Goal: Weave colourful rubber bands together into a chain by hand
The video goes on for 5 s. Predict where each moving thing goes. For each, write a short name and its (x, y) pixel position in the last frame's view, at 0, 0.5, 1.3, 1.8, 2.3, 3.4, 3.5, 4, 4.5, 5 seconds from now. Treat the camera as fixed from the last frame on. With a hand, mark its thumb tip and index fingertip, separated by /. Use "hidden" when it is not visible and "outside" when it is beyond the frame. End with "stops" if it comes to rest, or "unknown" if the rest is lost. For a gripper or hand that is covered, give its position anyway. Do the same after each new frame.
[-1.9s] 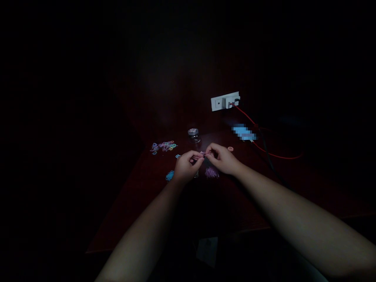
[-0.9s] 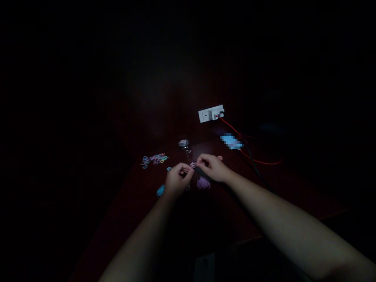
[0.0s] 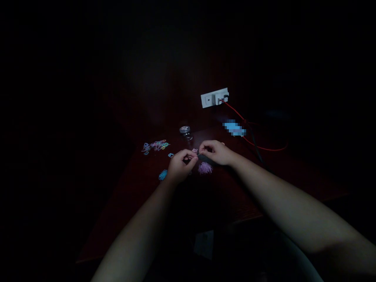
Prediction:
purple rubber band: (199, 153) (202, 162) hidden hidden hidden hidden hidden hidden hidden hidden
left hand: (197, 158)/(196, 159) (196, 158)/(196, 159) (160, 155)/(159, 151) (162, 147)/(162, 148) (155, 145)/(157, 145) (158, 147)/(159, 143) (158, 147)/(159, 143) (160, 147)/(158, 142) (160, 146)/(159, 143) (158, 144)/(159, 145)
right hand: (201, 153)/(200, 154) (205, 161)/(202, 163) (201, 154)/(199, 157) (203, 149)/(202, 152) stops

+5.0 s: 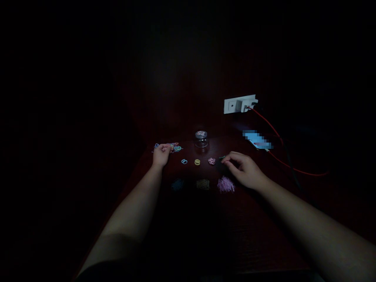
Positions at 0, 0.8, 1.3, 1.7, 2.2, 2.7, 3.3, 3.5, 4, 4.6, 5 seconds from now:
yellow rubber band: hidden (215, 156) (218, 166) (218, 166) (219, 169) (217, 167) (217, 167) (217, 168) (217, 167) (217, 169) (207, 166)
left hand: (171, 147)/(171, 147) (213, 159)/(210, 158) (218, 170)/(215, 168) (216, 169)/(215, 168) (219, 172)/(218, 166) (215, 168)/(212, 166) (217, 171)/(213, 169) (216, 170)/(213, 170) (215, 170)/(212, 169) (214, 170)/(214, 166) (205, 166)/(206, 166)
right hand: (225, 163)/(223, 165) (223, 163)/(219, 159) (220, 168)/(218, 169) (221, 169)/(222, 170) (223, 170)/(225, 171) (221, 171)/(219, 169) stops

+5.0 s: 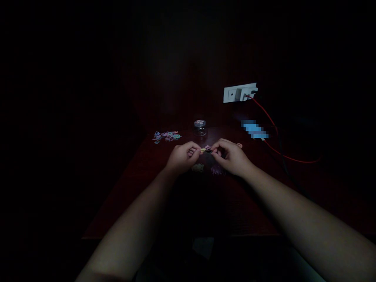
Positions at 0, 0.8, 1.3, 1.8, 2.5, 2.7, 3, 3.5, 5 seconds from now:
yellow rubber band: (202, 150) (195, 148) hidden hidden hidden hidden hidden hidden hidden
left hand: (200, 151)/(201, 151) (193, 148)/(193, 148) (164, 135)/(168, 135) (169, 147)/(170, 143) (166, 144)/(166, 142) stops

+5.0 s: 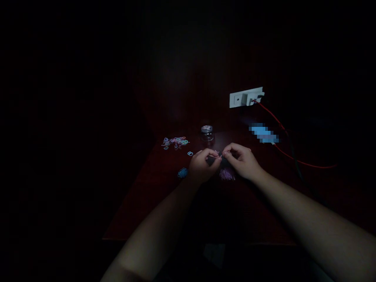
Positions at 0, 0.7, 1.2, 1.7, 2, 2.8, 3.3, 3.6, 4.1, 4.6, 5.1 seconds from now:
left hand: (219, 158)/(218, 157) (216, 158)/(217, 157) (217, 158)/(217, 159) (217, 159)/(217, 160) (216, 159)/(217, 160) (215, 159)/(215, 160) (216, 159)/(215, 160) (215, 158)/(214, 161) (216, 156)/(215, 165) (215, 157)/(216, 159) (215, 157)/(215, 158)
right hand: (223, 153)/(223, 156) (227, 149)/(224, 153) (224, 153)/(224, 153) (222, 156)/(221, 157) (224, 154)/(223, 156) (222, 157)/(221, 159) stops

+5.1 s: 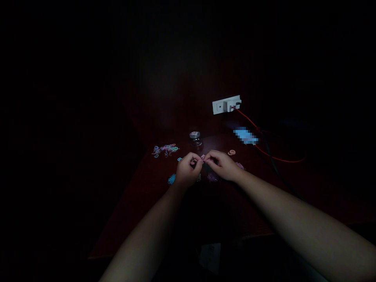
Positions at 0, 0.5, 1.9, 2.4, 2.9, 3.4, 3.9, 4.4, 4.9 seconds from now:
pink rubber band: (204, 161) (204, 159) (236, 161) hidden hidden hidden hidden hidden hidden
left hand: (201, 161)/(201, 162) (202, 162)/(201, 162) (200, 160)/(200, 161) (200, 160)/(200, 161) (158, 155)/(162, 153) (167, 163)/(168, 159) unknown
right hand: (206, 162)/(205, 163) (208, 160)/(206, 161) (241, 162)/(242, 165) (241, 158)/(244, 162) (244, 150)/(245, 156) (212, 149)/(214, 153) (219, 147)/(219, 151) (221, 148)/(222, 152) (219, 148)/(221, 153)

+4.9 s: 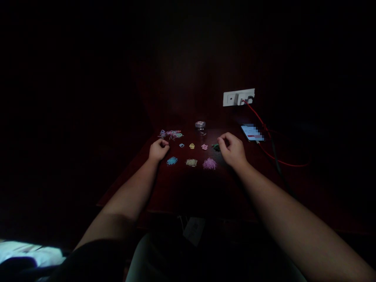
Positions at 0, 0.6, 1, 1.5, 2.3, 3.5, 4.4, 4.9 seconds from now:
purple rubber band: hidden hidden hidden (173, 138) (200, 153) (201, 152) (200, 155) (196, 152)
left hand: (167, 147)/(168, 145) (170, 144)/(166, 142) (169, 141)/(169, 140) (174, 137)/(175, 137) (200, 155)/(196, 153) (199, 154)/(199, 154) (198, 155)/(198, 157) (194, 153)/(194, 155)
right hand: (219, 139)/(220, 144) (218, 140)/(219, 144) (218, 141)/(219, 145) (217, 143)/(218, 145) (203, 151)/(200, 149) (205, 153)/(203, 154) (202, 155)/(202, 156) (207, 153)/(207, 154)

